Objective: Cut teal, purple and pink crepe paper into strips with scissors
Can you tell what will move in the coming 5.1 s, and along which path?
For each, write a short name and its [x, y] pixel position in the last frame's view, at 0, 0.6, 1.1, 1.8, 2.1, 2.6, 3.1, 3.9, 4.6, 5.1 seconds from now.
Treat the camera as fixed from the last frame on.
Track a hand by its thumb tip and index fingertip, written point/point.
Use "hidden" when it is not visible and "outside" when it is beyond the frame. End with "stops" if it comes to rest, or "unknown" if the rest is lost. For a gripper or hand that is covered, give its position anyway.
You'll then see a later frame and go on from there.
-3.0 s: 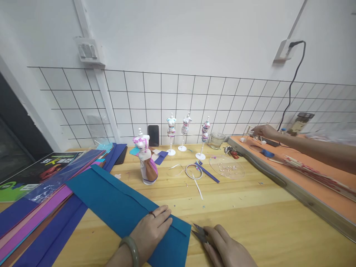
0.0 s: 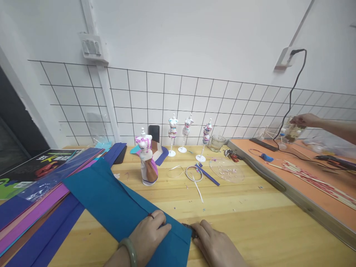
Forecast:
teal crepe paper sheet: [126, 211] [127, 209] [125, 208] [123, 206] [123, 204] stops
right hand: [197, 237]/[189, 230] [195, 235]/[187, 227] [197, 238]/[190, 228] [200, 237]/[193, 230] [198, 237]/[192, 231] [198, 238]/[191, 229] [203, 240]/[197, 234] [202, 241]/[198, 235] stops

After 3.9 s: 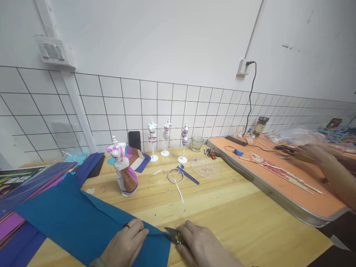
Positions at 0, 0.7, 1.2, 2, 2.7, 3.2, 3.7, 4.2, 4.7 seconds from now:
small thread snip scissors: [176, 236] [175, 236] [176, 236] [173, 236] [168, 230] stops
right hand: [182, 244]/[178, 239] [182, 246]/[178, 240] [182, 247]/[178, 240] [180, 246]/[176, 242] [175, 241]/[168, 234] [176, 241]/[166, 231] [175, 239]/[165, 230] [172, 241]/[165, 229] [175, 240]/[167, 230]

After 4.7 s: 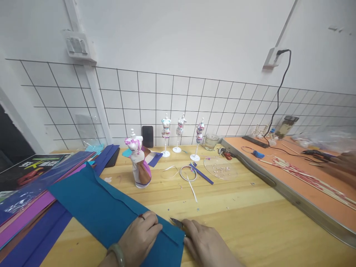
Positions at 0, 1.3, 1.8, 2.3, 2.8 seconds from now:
small thread snip scissors: [180, 225] [174, 223] [174, 222] [171, 221] [169, 219]
right hand: [189, 237]/[180, 226] [187, 236]/[174, 226] [186, 233]/[174, 225] [183, 232]/[172, 224] [178, 229]/[171, 225]

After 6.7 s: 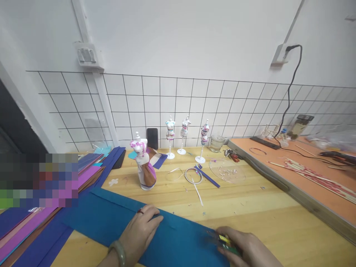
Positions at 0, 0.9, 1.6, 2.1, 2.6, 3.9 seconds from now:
teal crepe paper sheet: [145, 230] [139, 222] [142, 222] [143, 223] [143, 224] [138, 219]
small thread snip scissors: hidden [196, 213] [208, 198] [199, 205] [205, 216] [191, 217]
left hand: [157, 221]/[165, 220] [175, 229]/[175, 230] [177, 217]/[181, 215] [184, 227]/[181, 224] [180, 214]/[181, 223] [180, 222]/[181, 232]

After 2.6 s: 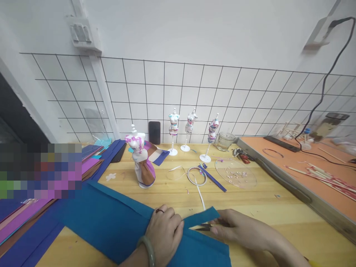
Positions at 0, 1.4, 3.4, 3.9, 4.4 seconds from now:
teal crepe paper sheet: [136, 228] [131, 223] [127, 220] stops
small thread snip scissors: [208, 227] [191, 225] hidden [190, 224] [187, 222]
left hand: [179, 221]/[179, 231] [178, 232]/[179, 242] [175, 227]/[175, 241] stops
right hand: [211, 229]/[215, 235] [204, 244]/[197, 235] unknown

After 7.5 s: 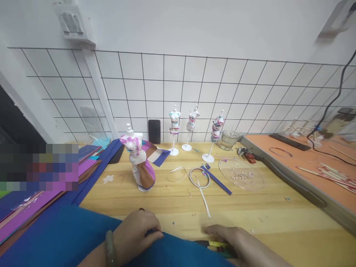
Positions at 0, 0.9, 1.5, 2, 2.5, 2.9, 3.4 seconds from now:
teal crepe paper sheet: [114, 241] [128, 245] [127, 243] [128, 242] [123, 237] [122, 238] [119, 243]
small thread snip scissors: [216, 247] [214, 237] [213, 236] [213, 237] [213, 235] [209, 238] [205, 239]
left hand: [161, 233]/[159, 238] [176, 266]/[177, 234] [173, 243]/[177, 242] [172, 241]/[169, 251] [169, 230]/[174, 238] [169, 232]/[177, 238] [175, 229]/[178, 234]
right hand: [225, 255]/[205, 230] [216, 246]/[205, 232] [220, 248]/[204, 231] [223, 250]/[206, 232] [215, 249]/[201, 228] [213, 253]/[197, 233] [209, 251]/[194, 236]

